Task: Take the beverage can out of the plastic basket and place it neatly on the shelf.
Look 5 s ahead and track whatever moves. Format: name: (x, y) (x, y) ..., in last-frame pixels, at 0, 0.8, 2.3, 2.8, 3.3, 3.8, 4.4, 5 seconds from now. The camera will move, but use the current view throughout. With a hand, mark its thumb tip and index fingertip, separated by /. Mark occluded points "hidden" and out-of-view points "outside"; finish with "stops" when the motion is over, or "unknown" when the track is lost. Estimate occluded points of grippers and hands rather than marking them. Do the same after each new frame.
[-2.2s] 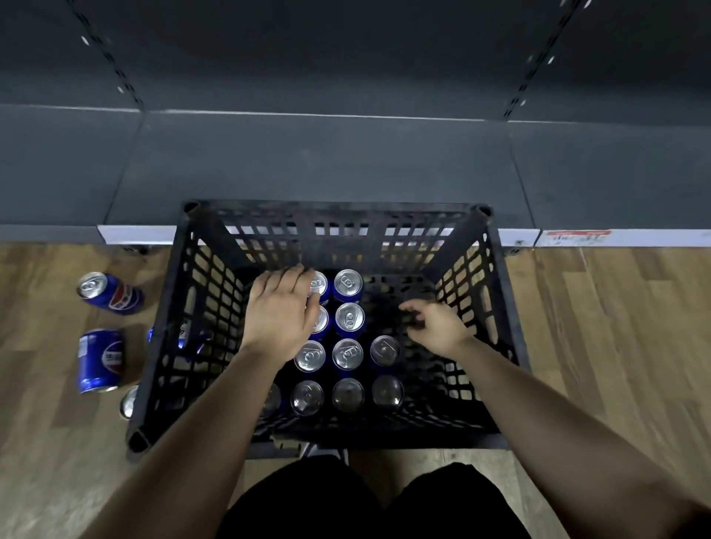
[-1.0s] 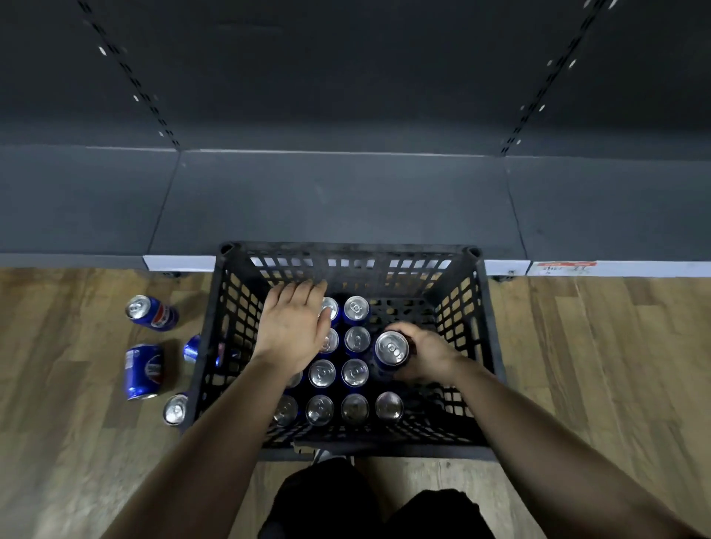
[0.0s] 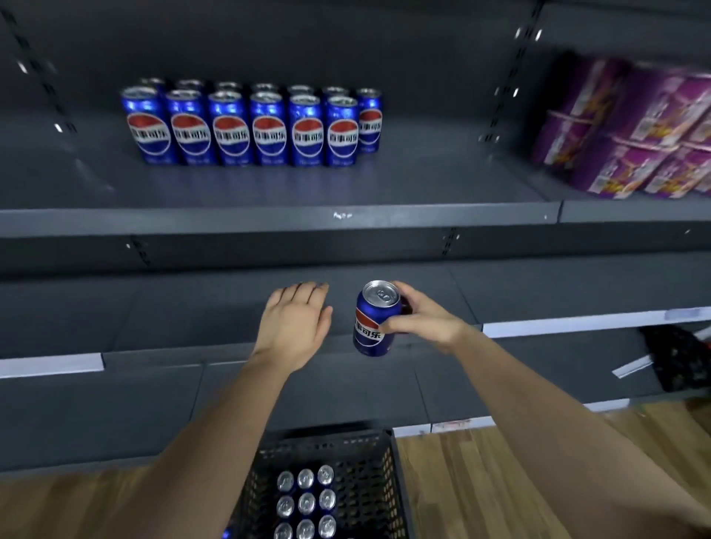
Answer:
blue Pepsi can: (377, 318) (380, 181) (387, 145) (376, 134) stops
left hand: (324, 308)/(316, 294) (313, 199)/(308, 184) (338, 184)/(328, 172) (338, 184)/(330, 159) (339, 184)/(329, 164) (342, 185)/(332, 178) (311, 226)/(303, 210) (321, 376)/(309, 353)
right hand: (381, 335)/(372, 298) (387, 188)/(380, 157) (378, 161)/(402, 137) (369, 150)/(386, 125) (374, 146)/(394, 130) (381, 163)/(393, 147) (396, 205)/(399, 193) (415, 374)/(418, 349)

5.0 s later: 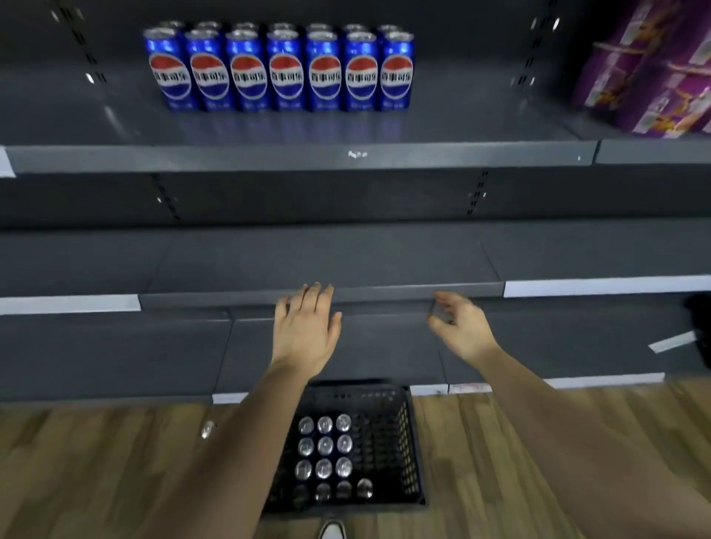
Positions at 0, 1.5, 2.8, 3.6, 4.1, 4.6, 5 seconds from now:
blue Pepsi can: (364, 488) (364, 488) (363, 486) (376, 419) (401, 320) (422, 156) (453, 83)
left hand: (334, 312)/(324, 293) (329, 449)/(322, 438) (330, 450)/(324, 440) (326, 385)/(320, 373) (341, 286)/(338, 269) (346, 168)/(347, 147) (367, 133)/(365, 111)
right hand: (428, 318)/(434, 296) (377, 480)/(372, 461) (373, 491)/(361, 475) (381, 442)/(377, 407) (408, 338)/(404, 301) (434, 173)/(440, 146) (459, 81)/(466, 68)

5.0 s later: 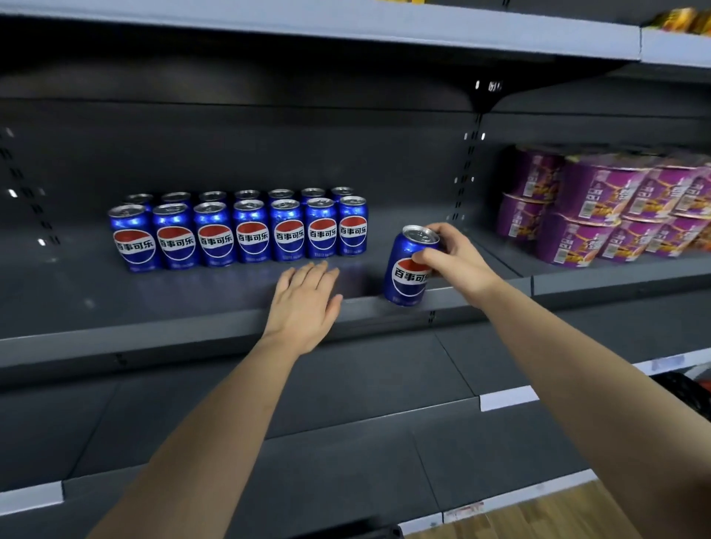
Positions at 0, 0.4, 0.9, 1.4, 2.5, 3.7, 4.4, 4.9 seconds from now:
blue Pepsi can: (411, 266) (417, 247) (403, 237) (385, 225) (373, 211) (375, 216) stops
left hand: (335, 295)/(331, 273) (363, 275)/(356, 255) (365, 276)/(350, 259) (358, 278)/(343, 267) (353, 279)/(341, 277) (297, 466)/(292, 450) outside outside
right hand: (414, 257)/(417, 242) (419, 238)/(417, 225) (400, 248)/(406, 209) (385, 232)/(398, 208) (375, 233)/(385, 225) (365, 446)/(361, 420) outside outside

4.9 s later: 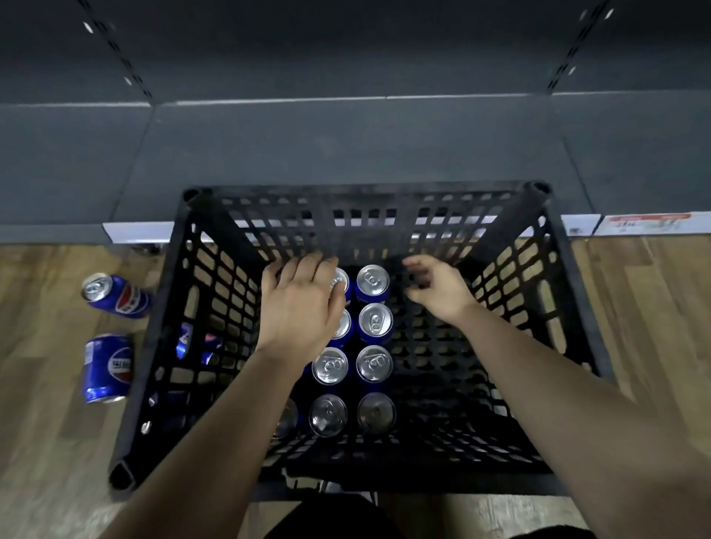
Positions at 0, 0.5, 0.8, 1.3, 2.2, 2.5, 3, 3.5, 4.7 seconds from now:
blue Pepsi can: (372, 283) (374, 284) (373, 285) (389, 261) hidden hidden hidden hidden hidden
left hand: (335, 286)/(326, 268) (328, 291)/(318, 276) (325, 294)/(317, 279) (325, 275)/(318, 263) unknown
right hand: (408, 296)/(403, 266) (390, 308)/(377, 271) (390, 309)/(363, 268) (386, 290)/(388, 242) unknown

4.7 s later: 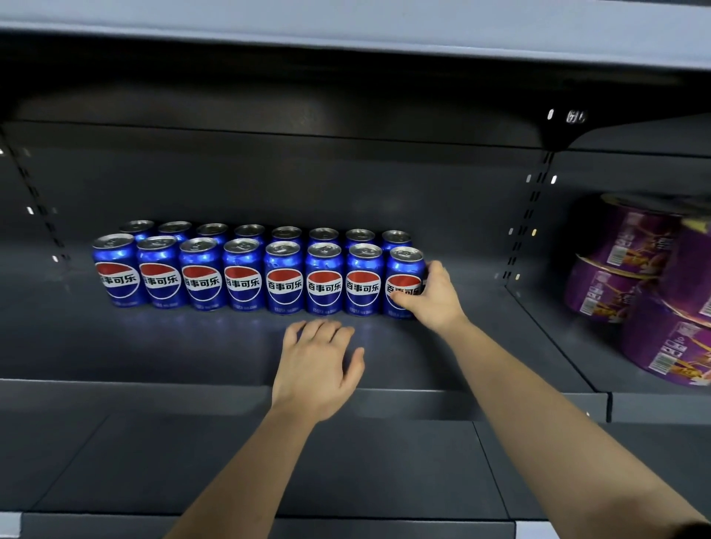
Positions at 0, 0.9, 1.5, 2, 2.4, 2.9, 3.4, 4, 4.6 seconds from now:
left hand: (357, 348)/(348, 337) (344, 349)/(337, 328) (253, 460)/(259, 410) outside/(252, 512) outside outside outside outside outside
right hand: (392, 297)/(415, 276) (384, 306)/(409, 276) (328, 441)/(360, 384) outside/(391, 495) outside outside outside outside outside

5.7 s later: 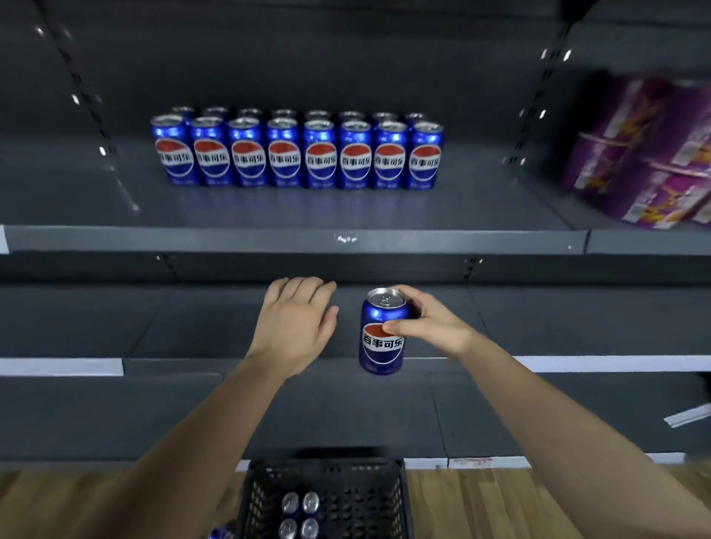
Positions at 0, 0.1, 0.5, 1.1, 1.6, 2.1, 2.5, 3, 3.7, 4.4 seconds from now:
blue Pepsi can: (383, 331) (392, 311) (443, 218) (494, 173) (493, 167) (478, 159) (463, 150) (450, 144) stops
left hand: (327, 306)/(324, 292) (335, 283)/(332, 267) (376, 222)/(370, 208) (433, 198)/(421, 190) (436, 188)/(423, 185) (433, 193)/(420, 185) (431, 191)/(419, 183) (431, 189)/(420, 179) (427, 186)/(415, 182) (378, 231)/(370, 214)
right hand: (382, 331)/(377, 304) (392, 307)/(384, 283) (443, 217)/(434, 194) (489, 175)/(490, 160) (481, 175)/(479, 153) (467, 161)/(482, 142) (456, 151)/(468, 136) (446, 146)/(460, 130) (442, 161)/(464, 145) (432, 208)/(434, 188)

